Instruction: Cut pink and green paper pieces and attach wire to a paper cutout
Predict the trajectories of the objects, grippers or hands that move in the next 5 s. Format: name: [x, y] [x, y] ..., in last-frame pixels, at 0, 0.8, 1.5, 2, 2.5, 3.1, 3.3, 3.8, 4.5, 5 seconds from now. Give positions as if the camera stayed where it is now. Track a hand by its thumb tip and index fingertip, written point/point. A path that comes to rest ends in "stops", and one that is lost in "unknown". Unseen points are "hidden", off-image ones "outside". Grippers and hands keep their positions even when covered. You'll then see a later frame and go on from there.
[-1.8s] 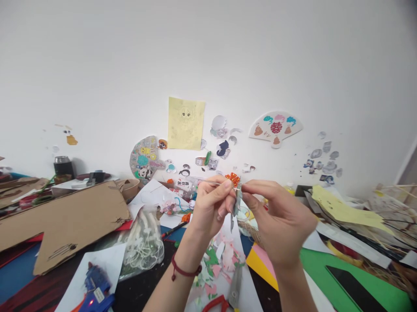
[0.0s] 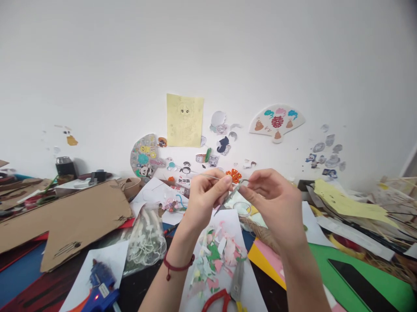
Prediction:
green cartoon character paper cutout: [235, 192] [241, 184] [238, 184] [237, 186] [244, 180] [245, 181] [243, 180] [244, 181] [242, 179] [244, 185]
thin silver wire: hidden [232, 229] [231, 248] [229, 247] [240, 212] [225, 218] [232, 205] [247, 176] [254, 162] hidden
left hand: [233, 178]/[230, 190] [233, 187]/[237, 192] [237, 196]/[243, 195] [235, 201]/[241, 194] [245, 197]/[244, 193] [239, 190]/[242, 191] [240, 194]/[243, 197] [240, 194]/[243, 198] [239, 187]/[239, 198] [239, 189]/[236, 203]
right hand: [238, 187]/[248, 180] [238, 190]/[236, 187] [242, 190]/[236, 191] [240, 194]/[233, 194] [246, 187]/[242, 188] [243, 187]/[241, 185] [247, 184]/[246, 185] [249, 183]/[248, 183] [246, 185]/[243, 185] [245, 188]/[243, 191]

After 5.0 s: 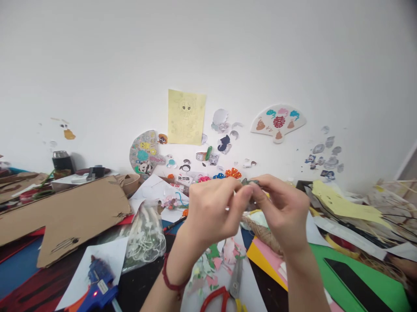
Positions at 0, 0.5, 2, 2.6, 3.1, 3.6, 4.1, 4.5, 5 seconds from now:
green cartoon character paper cutout: [250, 185] [246, 204] [242, 189] [253, 189] [251, 184] [254, 180] stops
left hand: [247, 188]/[242, 202] [243, 190]/[241, 192] [247, 192]/[241, 183] [244, 192]/[243, 189] [246, 186]/[243, 190] [250, 175]/[250, 194] [256, 179]/[255, 192] [252, 188]/[249, 196] [249, 175]/[263, 192]
right hand: [251, 187]/[249, 191] [246, 191]/[247, 202] [248, 186]/[247, 187] [254, 185]/[254, 186] [256, 183]/[253, 183] [258, 183]/[255, 184] [257, 183]/[255, 184] [261, 183]/[258, 185] [256, 183]/[252, 183]

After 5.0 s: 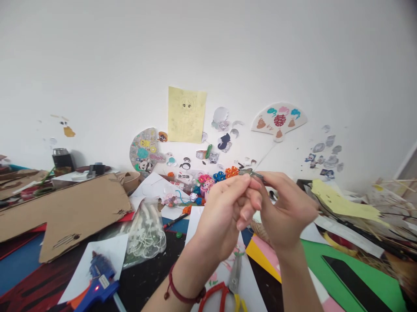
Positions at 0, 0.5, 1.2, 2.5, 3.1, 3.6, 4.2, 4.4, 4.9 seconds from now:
left hand: [249, 173]/[262, 189] [247, 181]/[247, 183] [244, 176]/[248, 188] [246, 182]/[247, 188] [256, 178]/[253, 189] [245, 181]/[246, 186] [250, 176]/[253, 192] [251, 173]/[256, 188] [245, 180]/[245, 183]

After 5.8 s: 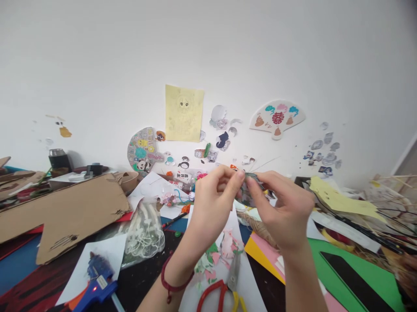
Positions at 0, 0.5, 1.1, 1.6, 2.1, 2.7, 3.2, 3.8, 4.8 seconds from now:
thin silver wire: [262, 165] [261, 166] [252, 165] [244, 163] [237, 160] [232, 179] hidden hidden hidden
left hand: [246, 171]/[241, 187] [242, 180]/[240, 181] [241, 179]/[242, 184] [248, 182]/[248, 186] [243, 178]/[243, 179] [243, 179]/[242, 183] [235, 170]/[235, 172] [235, 176]/[239, 172] [234, 177]/[238, 176]
right hand: [250, 183]/[250, 188] [251, 182]/[249, 187] [251, 182]/[248, 188] [253, 179]/[253, 179] [252, 181]/[248, 182] [248, 183]/[245, 185] [248, 181]/[248, 181] [244, 183]/[244, 178] [241, 179]/[248, 195]

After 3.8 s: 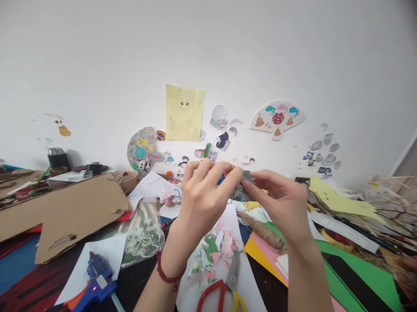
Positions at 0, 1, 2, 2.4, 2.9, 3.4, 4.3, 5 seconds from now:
green cartoon character paper cutout: [245, 186] [249, 184] [254, 184] [260, 185] [262, 185] [263, 184] [261, 180] [263, 184]
thin silver wire: hidden hidden hidden [253, 164] [256, 153] [271, 159] [273, 157] [297, 159]
left hand: [236, 176]/[240, 172] [235, 177]/[239, 177] [237, 184]/[244, 184] [240, 181]/[243, 182] [243, 181]/[246, 183] [247, 172]/[249, 183] [243, 187]/[248, 181] [253, 186]/[255, 189]
right hand: [245, 184]/[245, 178] [242, 180]/[249, 195] [247, 182]/[246, 188] [247, 182]/[247, 187] [249, 180]/[248, 183] [253, 180]/[253, 187] [261, 180]/[256, 176] [267, 186]/[265, 182]

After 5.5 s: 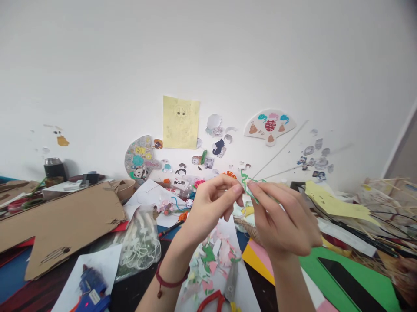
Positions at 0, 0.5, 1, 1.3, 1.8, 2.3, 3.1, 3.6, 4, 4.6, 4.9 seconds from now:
green cartoon character paper cutout: [250, 189] [248, 187] [251, 190] [255, 193] [257, 193] [265, 186] [261, 183] [264, 185] [270, 183] [254, 180] [246, 175]
thin silver wire: [275, 165] [267, 173] [271, 168] [258, 169] [253, 165] [254, 173] [230, 184] [229, 185] [213, 171] [214, 173] [204, 172]
left hand: [242, 185]/[241, 194] [236, 189]/[239, 187] [242, 185]/[241, 192] [239, 191]/[241, 187] [236, 190]/[237, 193] [237, 194]/[239, 200] [205, 193]/[205, 210] [202, 197]/[203, 215] [183, 183]/[186, 194] [196, 176]/[195, 183] [187, 171]/[186, 178]
right hand: [254, 191]/[247, 186] [254, 190]/[246, 183] [255, 190]/[247, 184] [249, 189]/[247, 187] [247, 186]/[246, 186] [259, 179]/[260, 184] [263, 176]/[270, 201] [262, 178]/[260, 185] [272, 173]/[272, 186] [257, 174]/[255, 173] [249, 174]/[247, 174]

